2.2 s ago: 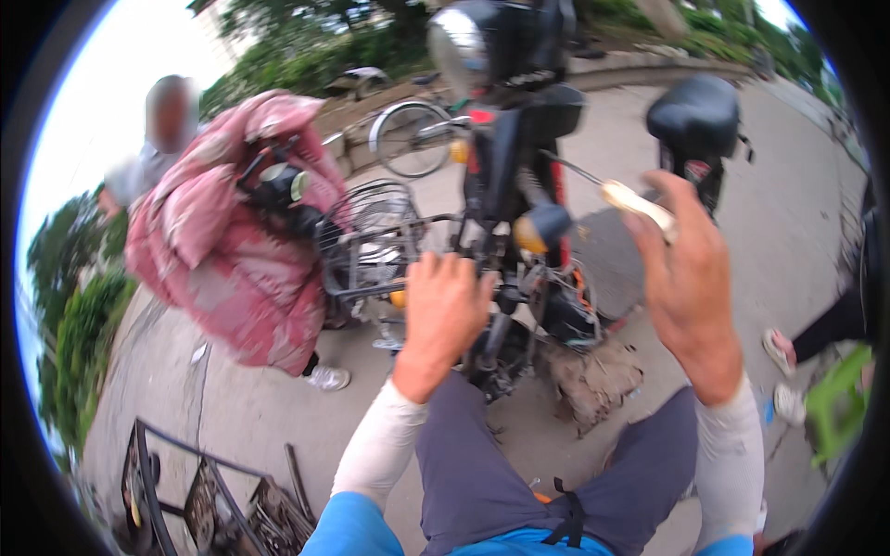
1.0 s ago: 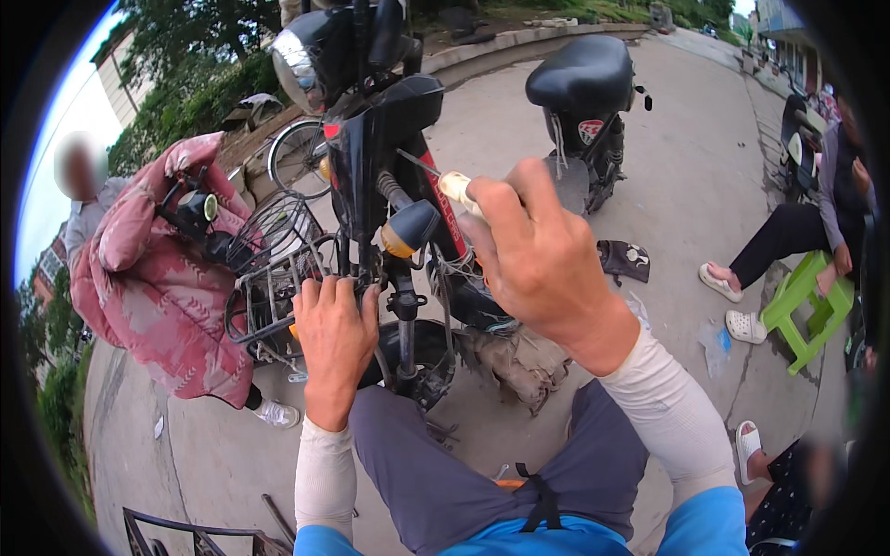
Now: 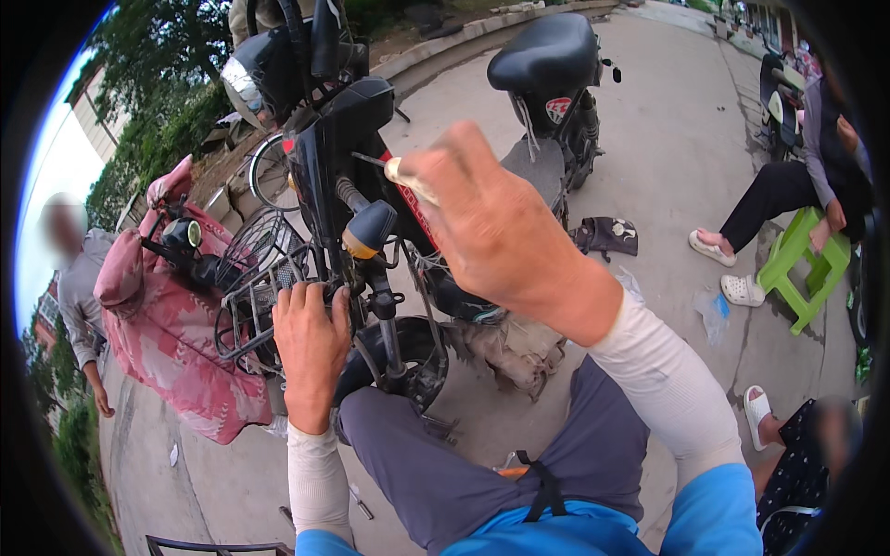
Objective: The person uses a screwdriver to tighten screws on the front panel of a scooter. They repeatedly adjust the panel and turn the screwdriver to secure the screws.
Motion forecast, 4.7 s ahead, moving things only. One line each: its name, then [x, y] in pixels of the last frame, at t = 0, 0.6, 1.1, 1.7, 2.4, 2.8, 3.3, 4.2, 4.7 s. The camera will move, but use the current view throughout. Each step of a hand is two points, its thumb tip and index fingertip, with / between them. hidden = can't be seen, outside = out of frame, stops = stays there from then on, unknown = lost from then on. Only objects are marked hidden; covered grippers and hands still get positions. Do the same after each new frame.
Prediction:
cream-handled screwdriver: [398, 171] [423, 178] [418, 175] [411, 177] [420, 164] [424, 157] [407, 174] [414, 171] [413, 168]
left hand: [338, 293]/[323, 288] [317, 272]/[302, 274] [355, 146]/[266, 134] [338, 148]/[276, 138] [338, 157]/[280, 144] stops
right hand: [416, 204]/[417, 172] [441, 196]/[449, 170] [437, 216]/[442, 173] [435, 215]/[433, 171] [437, 191]/[450, 157] [437, 179]/[459, 155] [432, 205]/[441, 168] [435, 196]/[447, 170] [437, 186]/[445, 166]

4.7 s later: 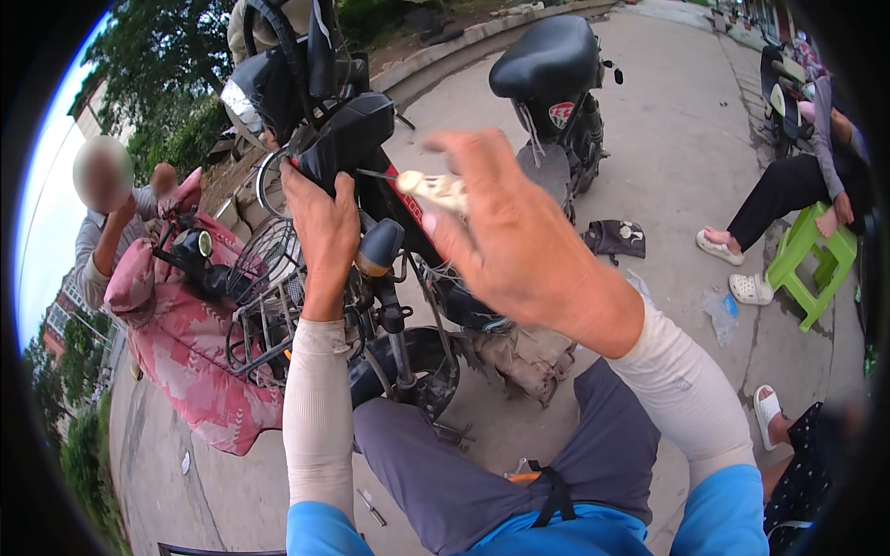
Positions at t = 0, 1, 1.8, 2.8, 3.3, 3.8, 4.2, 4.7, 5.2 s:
cream-handled screwdriver: [414, 183] [416, 177] [408, 184] [411, 179] [533, 121] [484, 166] [515, 163] [498, 189] [471, 185]
black scooter front panel: [342, 139] [345, 138] [342, 142] [347, 135] [341, 138] [331, 135] [320, 139] [321, 152] [331, 150]
left hand: [342, 173]/[282, 161] [345, 171]/[284, 158] [341, 174]/[282, 158] [343, 171]/[285, 157] [339, 172]/[276, 158] [327, 169]/[274, 152] [311, 189]/[294, 188] [326, 195]/[300, 187] [338, 190]/[281, 181]
right hand: [439, 201]/[446, 181] [433, 201]/[449, 176] [428, 207]/[442, 182] [424, 192]/[448, 178] [566, 136]/[558, 137] [501, 194]/[500, 170] [544, 186]/[564, 157] [543, 208]/[564, 167] [492, 211]/[523, 176]

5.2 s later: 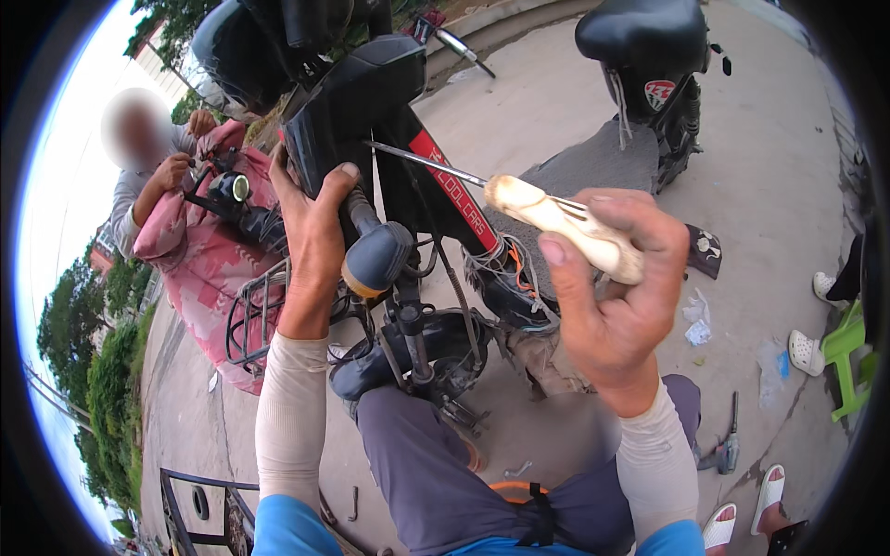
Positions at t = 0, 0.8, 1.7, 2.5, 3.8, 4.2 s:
cream-handled screwdriver: [512, 196] [397, 202] [404, 186] [394, 228] [374, 198] [392, 204]
black scooter front panel: [348, 108] [361, 110] [362, 108] stops
left hand: [346, 164]/[291, 143] [367, 160]/[312, 129] [372, 159]/[315, 129] [364, 158]/[308, 131] stops
right hand: [540, 239]/[598, 201] [460, 260]/[425, 190] [482, 228]/[414, 183] [447, 297]/[413, 262] [419, 263]/[411, 196] [438, 252]/[426, 204]

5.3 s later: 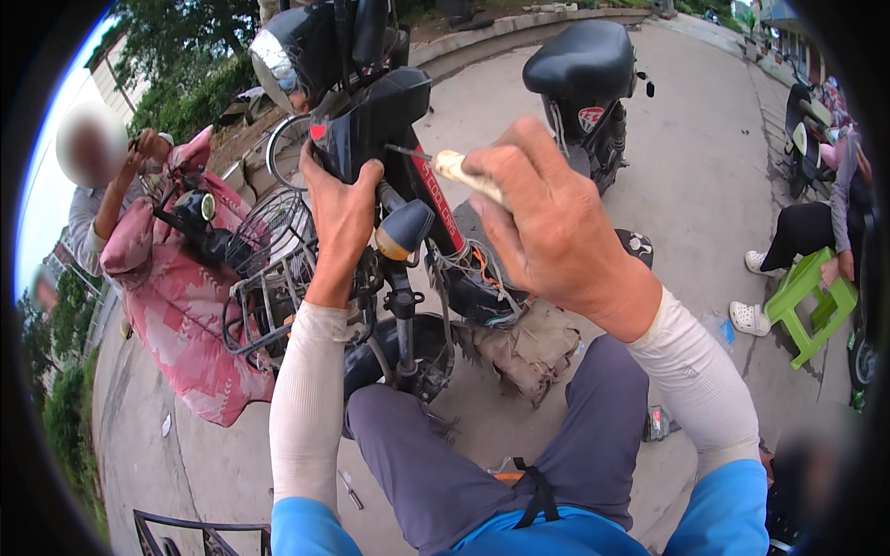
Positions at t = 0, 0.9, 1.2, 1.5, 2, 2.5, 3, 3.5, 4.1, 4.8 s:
cream-handled screwdriver: [449, 165] [471, 172] [594, 144] [566, 165] [548, 173] [577, 166] [573, 163] [454, 136] [420, 123] [430, 112]
black scooter front panel: [367, 120] [367, 116] [366, 121] [383, 112] [383, 106] [387, 107] [384, 102] [393, 102] [391, 106] [397, 103]
left hand: [373, 161]/[312, 142] [369, 159]/[311, 141] [369, 162]/[302, 145] [364, 166]/[327, 114] [400, 114]/[415, 64] [401, 108]/[415, 77] [417, 97]/[420, 67] [404, 106]/[417, 66] [389, 108]/[414, 76] [390, 109]/[411, 69]
right hand: [479, 193]/[484, 158] [490, 192]/[507, 171] [643, 163]/[624, 154] [581, 184]/[563, 179] [563, 187]/[543, 188] [589, 183]/[570, 181] [587, 185]/[568, 181] [449, 148]/[444, 147] [414, 129]/[408, 131] [419, 114]/[408, 122]

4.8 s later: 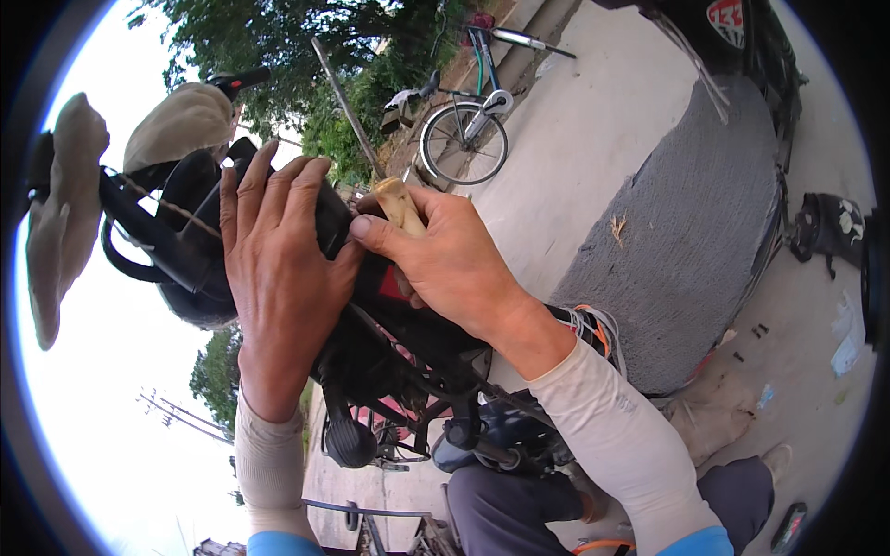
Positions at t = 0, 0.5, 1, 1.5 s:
cream-handled screwdriver: [391, 195] [379, 216] [381, 234] [375, 231]
black scooter front panel: [323, 229] [307, 250] [299, 268] [303, 274]
left hand: [335, 228]/[314, 161] [339, 293]/[278, 223] [292, 340]/[294, 296] [312, 404]/[310, 373]
right hand: [356, 228]/[366, 231] [340, 263]/[352, 201] [345, 275]/[358, 194] [343, 275]/[355, 216]

